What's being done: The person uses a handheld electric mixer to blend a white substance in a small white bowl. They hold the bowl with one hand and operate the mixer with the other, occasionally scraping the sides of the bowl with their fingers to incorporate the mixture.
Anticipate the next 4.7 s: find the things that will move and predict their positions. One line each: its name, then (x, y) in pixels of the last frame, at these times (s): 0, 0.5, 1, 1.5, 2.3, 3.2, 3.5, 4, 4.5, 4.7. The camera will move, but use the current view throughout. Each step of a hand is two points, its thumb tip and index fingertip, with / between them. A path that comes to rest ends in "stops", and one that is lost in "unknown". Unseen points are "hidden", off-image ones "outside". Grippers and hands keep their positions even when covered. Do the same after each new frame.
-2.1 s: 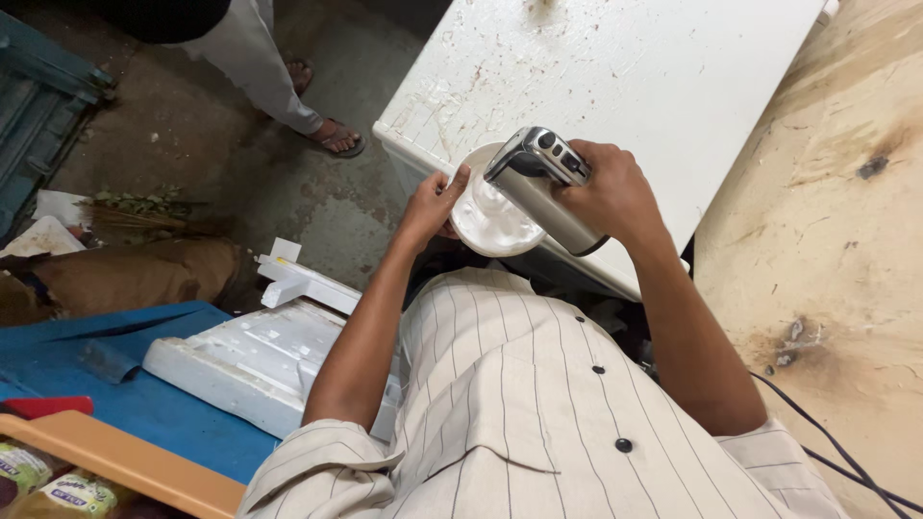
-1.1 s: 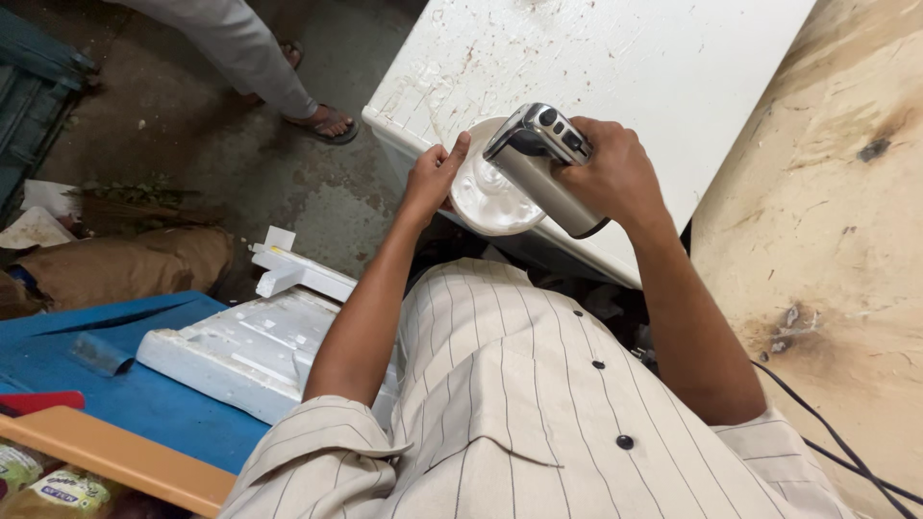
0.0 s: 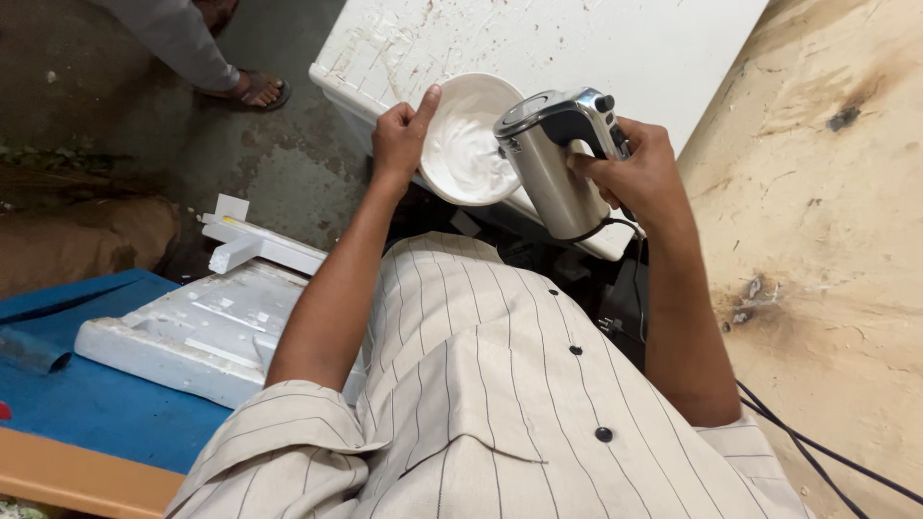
silver electric hand mixer: (558, 161) (537, 146) (505, 122) (528, 117) (522, 127) (524, 124) (536, 129) (581, 124) (546, 128) (540, 117)
small white bowl: (470, 140) (451, 138) (430, 124) (449, 122) (455, 130) (456, 129) (464, 131) (493, 129) (478, 125) (464, 120)
left hand: (437, 92)/(417, 139) (409, 95)/(401, 139) (380, 91)/(388, 127) (397, 97)/(409, 131) (414, 93)/(406, 142) (415, 92)/(408, 139) (422, 95)/(413, 141) (454, 87)/(434, 135) (437, 82)/(427, 126) (420, 82)/(414, 126)
right hand: (575, 164)/(581, 153) (544, 147)/(552, 125) (522, 134)/(519, 89) (544, 120)/(541, 103) (533, 127)/(535, 115) (535, 124)/(537, 109) (548, 133)/(552, 121) (578, 114)/(590, 106) (541, 129)/(554, 111) (535, 118)/(547, 102)

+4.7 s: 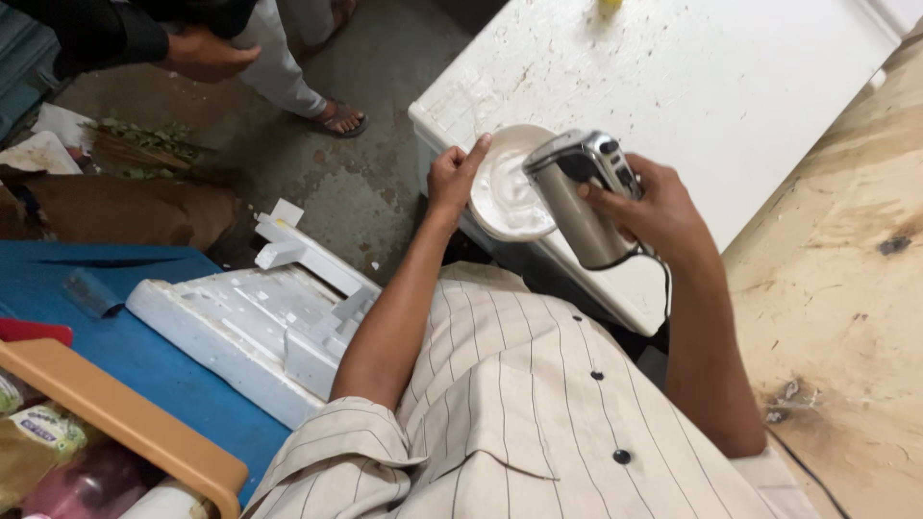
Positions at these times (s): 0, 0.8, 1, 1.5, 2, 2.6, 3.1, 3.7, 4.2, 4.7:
silver electric hand mixer: (586, 196) (581, 189) (590, 184) (554, 189) (589, 228) (558, 180) (523, 199) (582, 193) (581, 181) (576, 184)
left hand: (487, 141)/(469, 176) (464, 140)/(449, 178) (465, 137)/(448, 175) (473, 138)/(453, 177) (480, 138)/(457, 173) (471, 130)/(453, 169) (483, 134)/(455, 173) (480, 135)/(458, 172) stops
right hand: (582, 195)/(594, 186) (582, 183)/(598, 172) (593, 174)/(611, 172) (545, 191)/(563, 157) (583, 232)/(596, 225) (556, 175)/(565, 170) (522, 202)/(533, 176) (588, 188)/(596, 178) (586, 174)/(595, 164) (579, 178)/(588, 169)

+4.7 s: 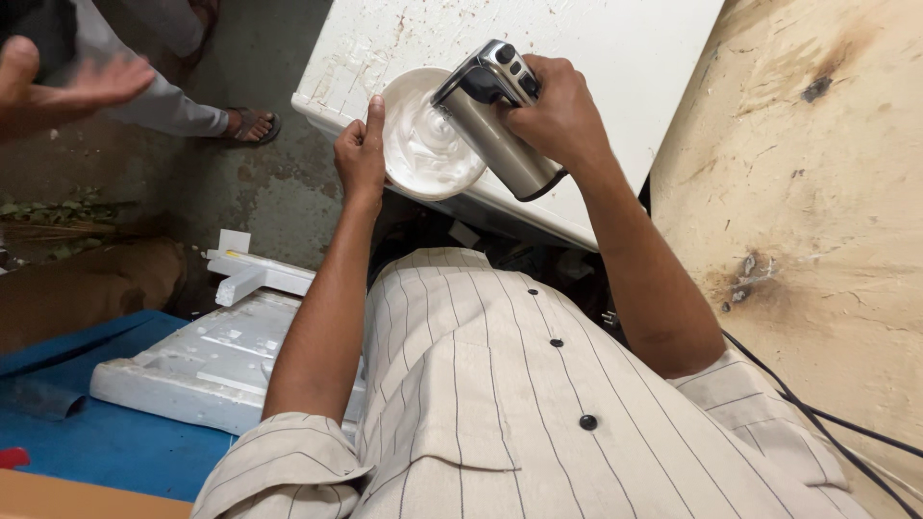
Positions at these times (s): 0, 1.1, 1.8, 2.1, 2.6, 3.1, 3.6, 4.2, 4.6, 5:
silver electric hand mixer: (499, 118) (519, 135) (513, 130) (514, 136) (533, 150) (498, 147) (550, 139) (610, 177) (600, 222) (625, 229)
small white bowl: (431, 136) (449, 140) (445, 136) (448, 138) (447, 130) (445, 143) (457, 113) (535, 100) (539, 139) (557, 162)
left hand: (378, 101)/(374, 152) (398, 107)/(397, 150) (396, 98)/(397, 145) (400, 98)/(402, 141) (402, 94)/(391, 136) (416, 94)/(392, 134) (416, 64)/(395, 107) (526, 37)/(491, 63) (556, 75)/(544, 75) (587, 110)/(574, 108)
right hand: (500, 111)/(507, 96) (521, 125)/(525, 113) (514, 118)/(522, 108) (511, 126)/(521, 111) (539, 147)/(546, 128) (498, 147)/(499, 131) (553, 130)/(564, 114) (607, 180)/(621, 175) (604, 220)/(615, 222) (647, 217)/(653, 216)

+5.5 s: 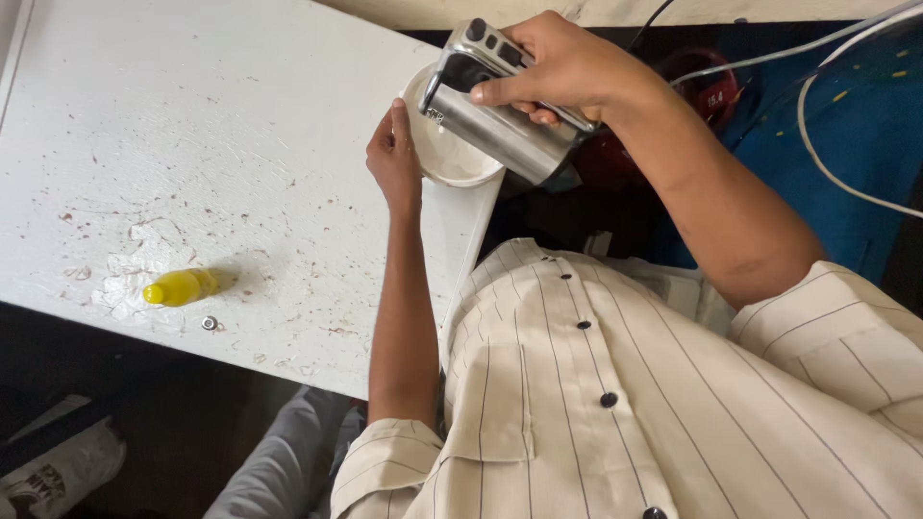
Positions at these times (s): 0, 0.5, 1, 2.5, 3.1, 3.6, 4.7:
silver electric hand mixer: (500, 105) (543, 128) (568, 123) (537, 96) (522, 92) (550, 102) (524, 101)
left hand: (400, 106)/(402, 111) (408, 103)/(408, 107) (408, 103)/(411, 112) (410, 102)/(416, 109) (413, 100)/(413, 110) (409, 90)/(409, 104) (403, 106)/(372, 74)
right hand: (479, 103)/(491, 96) (539, 130)/(551, 114) (567, 126)/(573, 107) (522, 97)/(529, 58) (522, 87)/(530, 61) (554, 100)/(562, 94) (529, 102)/(541, 85)

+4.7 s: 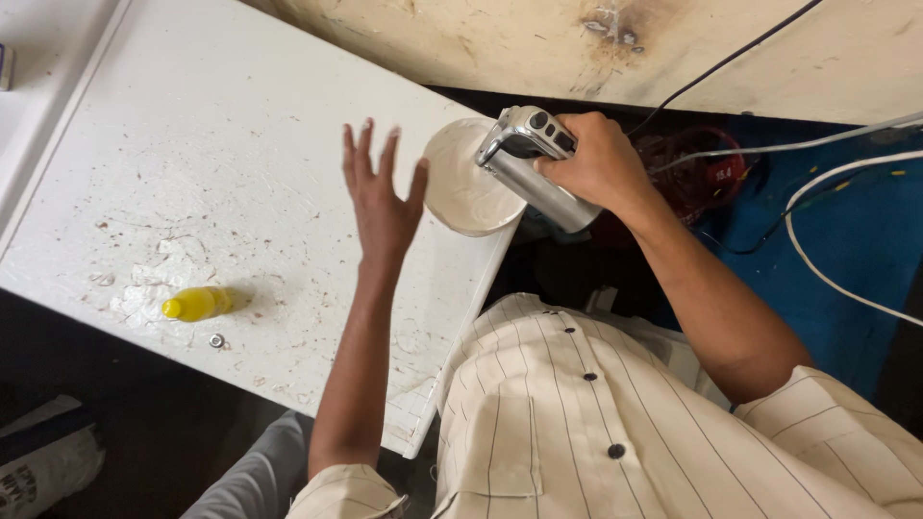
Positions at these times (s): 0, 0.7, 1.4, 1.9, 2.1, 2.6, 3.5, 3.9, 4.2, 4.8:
silver electric hand mixer: (537, 166) (538, 170) (530, 162) (543, 190) (529, 202) (498, 173) (509, 165) (512, 167) (513, 169) (514, 175)
left hand: (426, 162)/(402, 133) (414, 137)/(336, 113) (439, 150)/(435, 152) (416, 135)/(410, 143) (423, 134)/(422, 144) (421, 135)/(419, 149) (421, 137)/(420, 153) (416, 139)/(417, 155) (423, 148)/(370, 156) (428, 120)/(369, 70)
right hand: (541, 167)/(553, 153) (539, 170)/(551, 160) (530, 158)/(541, 147) (535, 191)/(550, 179) (532, 206)/(546, 199) (501, 169)/(511, 161) (507, 159)/(518, 147) stops

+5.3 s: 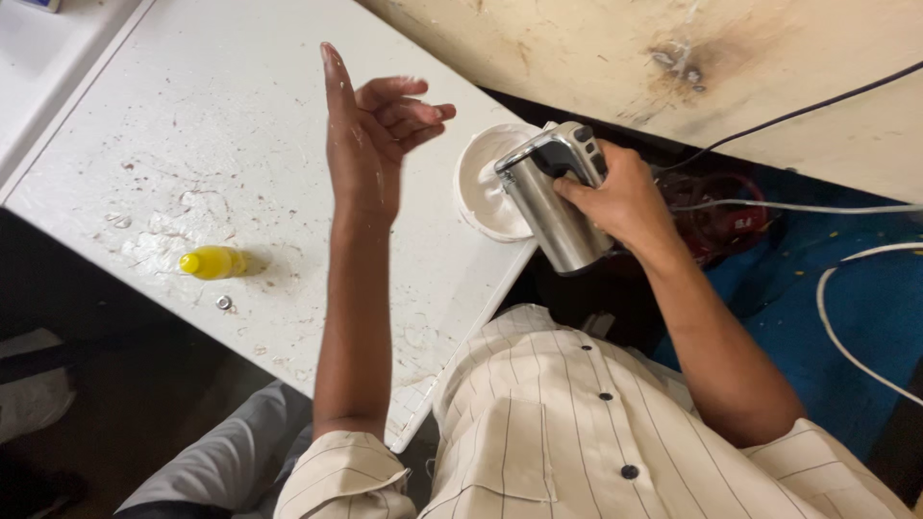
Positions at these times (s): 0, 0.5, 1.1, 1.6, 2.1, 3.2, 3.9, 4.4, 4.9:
silver electric hand mixer: (557, 195) (560, 196) (558, 200) (558, 195) (563, 198) (587, 178) (591, 219) (580, 199) (557, 169)
left hand: (329, 62)/(426, 81) (319, 53)/(345, 5) (442, 94)/(369, 21) (475, 127)/(422, 69) (181, 16)/outside (486, 132)/(474, 143) (487, 128)/(476, 139) (485, 131)/(481, 141) (486, 130)/(483, 143)
right hand: (562, 186)/(575, 166) (561, 187)/(575, 158) (558, 187)/(572, 170) (561, 185)/(571, 169) (563, 186)/(577, 169) (591, 169)/(602, 157) (587, 230)/(602, 201) (587, 188)/(592, 175) (561, 154)/(559, 149)

